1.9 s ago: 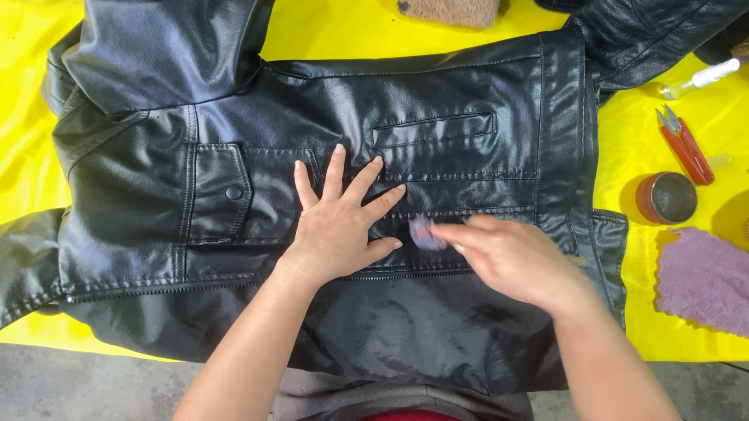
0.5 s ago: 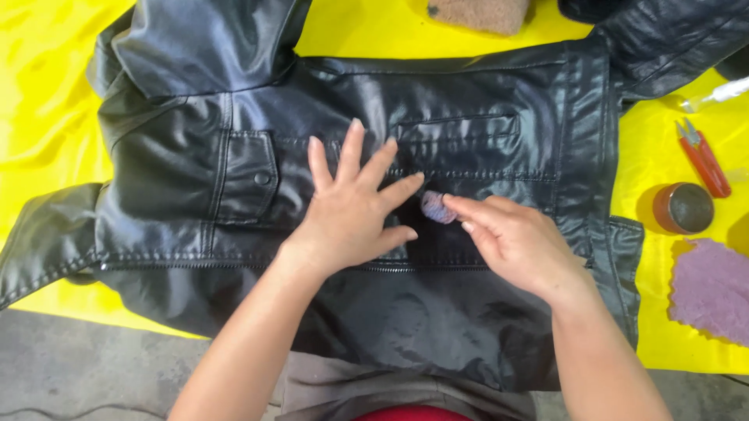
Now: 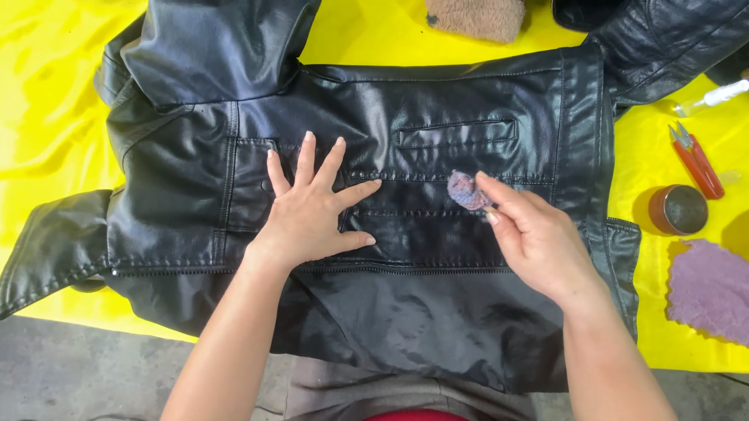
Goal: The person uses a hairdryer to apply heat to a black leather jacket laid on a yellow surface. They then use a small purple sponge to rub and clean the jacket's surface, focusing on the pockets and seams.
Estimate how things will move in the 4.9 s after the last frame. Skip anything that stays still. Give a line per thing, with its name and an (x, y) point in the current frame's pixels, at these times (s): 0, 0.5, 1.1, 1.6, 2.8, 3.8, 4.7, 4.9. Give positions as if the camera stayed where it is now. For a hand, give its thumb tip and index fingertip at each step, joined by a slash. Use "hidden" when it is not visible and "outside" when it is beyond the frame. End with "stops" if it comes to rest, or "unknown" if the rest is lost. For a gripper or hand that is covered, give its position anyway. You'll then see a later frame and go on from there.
purple sponge applicator with wooden handle: (467, 192) (416, 231) (359, 216) (358, 214) (482, 300) (507, 303) (469, 292) (457, 294)
left hand: (373, 240)/(379, 184) (369, 241)/(378, 182) (370, 238)/(376, 180) (368, 240)/(378, 180) (495, 323)/(485, 277) (498, 306)/(509, 276) (477, 302)/(483, 285) (468, 299)/(487, 284)
right hand: (495, 217)/(479, 179) (445, 239)/(419, 221) (391, 230)/(364, 208) (391, 230)/(364, 206) (511, 339)/(510, 298) (521, 329)/(515, 298) (513, 337)/(498, 331) (489, 340)/(471, 345)

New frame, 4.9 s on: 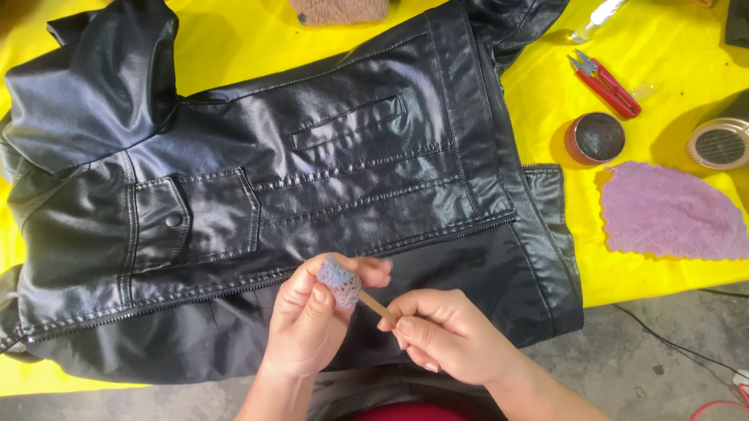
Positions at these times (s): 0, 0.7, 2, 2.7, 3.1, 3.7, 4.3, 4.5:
purple sponge applicator with wooden handle: (343, 284) (353, 312) (337, 310) (341, 313) (338, 292) (348, 287) (335, 319) (323, 325)
left hand: (322, 290)/(357, 268) (341, 329)/(367, 296) (318, 324)/(335, 294) (323, 327)/(363, 313) (327, 304)/(351, 271) (329, 300)/(364, 283) (329, 344)/(361, 320) (320, 359)/(351, 326)
right hand: (398, 320)/(386, 328) (401, 324)/(395, 333) (385, 346)/(368, 354) (388, 347)/(373, 361) (385, 332)/(374, 335) (389, 331)/(377, 346) (391, 350)/(380, 372) (383, 361)/(375, 389)

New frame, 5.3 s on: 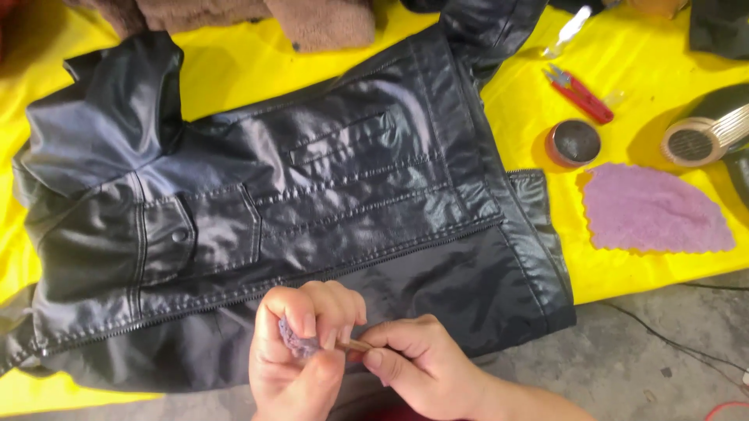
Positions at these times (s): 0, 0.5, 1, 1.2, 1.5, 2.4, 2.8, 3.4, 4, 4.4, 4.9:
purple sponge applicator with wooden handle: (301, 339) (311, 335) (353, 301) (422, 307) (600, 145) (389, 194) (385, 193) (386, 197) (422, 189) (406, 216) (408, 180)
left hand: (322, 364)/(310, 337) (283, 349)/(311, 339) (321, 309)/(347, 312) (418, 304)/(432, 289) (396, 268)/(398, 238) (375, 229)/(364, 185) stops
right hand: (368, 354)/(354, 360) (372, 350)/(366, 333) (396, 323)/(388, 283) (428, 302)/(410, 281) (619, 163)/(614, 138) (412, 191)/(393, 193) (404, 188)/(389, 191) (403, 195)/(389, 195) (438, 185)/(423, 184) (420, 208)/(406, 202) (427, 181)/(413, 175)

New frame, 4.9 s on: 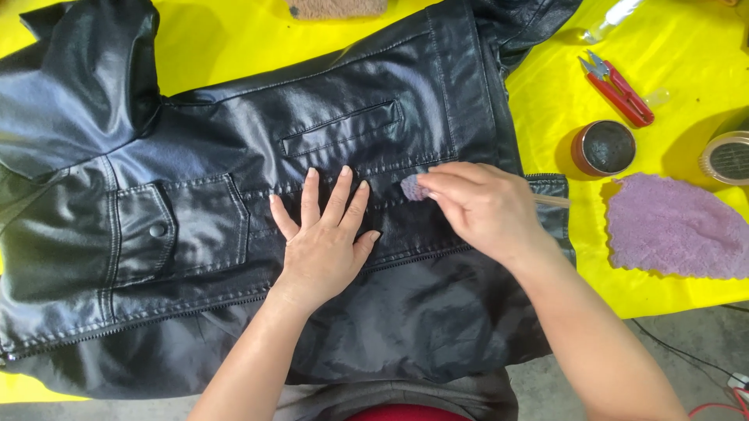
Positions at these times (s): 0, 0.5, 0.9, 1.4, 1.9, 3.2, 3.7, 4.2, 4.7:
purple sponge applicator with wooden handle: (414, 187) (432, 212) (435, 183) (460, 179) (475, 192) (464, 181) (450, 194) (451, 190) (539, 164)
right hand: (436, 190)/(420, 182) (447, 205)/(431, 196) (456, 189)/(443, 177) (476, 190)/(462, 180) (496, 193)/(479, 185) (477, 191)/(472, 175) (466, 198)/(462, 186) (461, 195)/(461, 182) (549, 172)/(549, 157)

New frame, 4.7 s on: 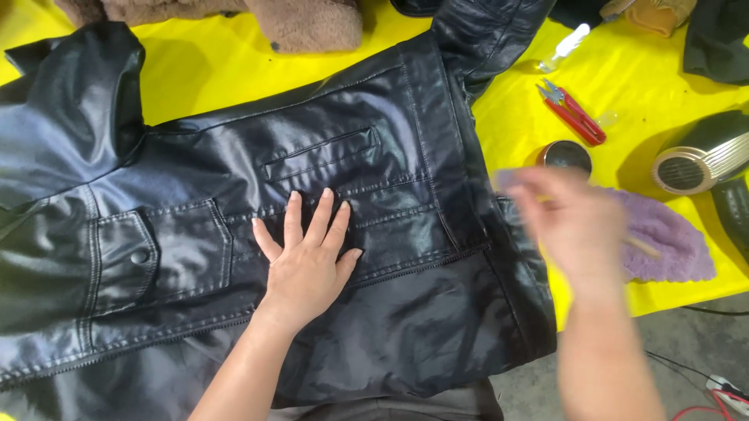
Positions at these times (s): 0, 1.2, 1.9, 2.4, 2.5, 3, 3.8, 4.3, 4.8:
purple sponge applicator with wooden handle: (506, 181) (390, 212) (386, 206) (388, 205) (417, 182) (420, 202) (405, 211) (404, 210) (462, 187)
left hand: (356, 253)/(345, 208) (376, 260)/(360, 198) (378, 259)/(360, 196) (377, 261)/(359, 197) (376, 260)/(359, 196) (381, 251)/(373, 198) (398, 251)/(385, 189) stops
right hand: (515, 189)/(514, 175) (402, 213)/(393, 213) (398, 206)/(391, 202) (407, 204)/(397, 207) (430, 184)/(424, 176) (434, 205)/(429, 197) (427, 207)/(413, 206) (423, 207)/(412, 205) (492, 194)/(470, 190)

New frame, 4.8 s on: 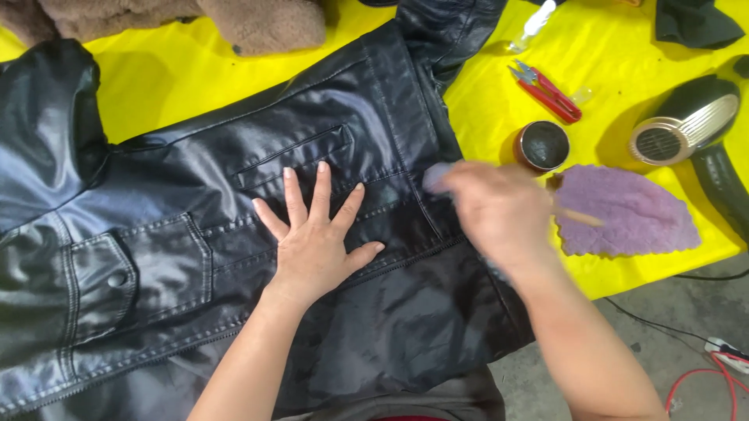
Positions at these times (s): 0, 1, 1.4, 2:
purple sponge applicator with wooden handle: (438, 178) (350, 220) (381, 218) (358, 230)
left hand: (380, 247)/(362, 187) (346, 290)/(333, 251) stops
right hand: (468, 183)/(447, 180) (383, 248)/(358, 223) (416, 244)/(392, 216) (399, 246)/(372, 223)

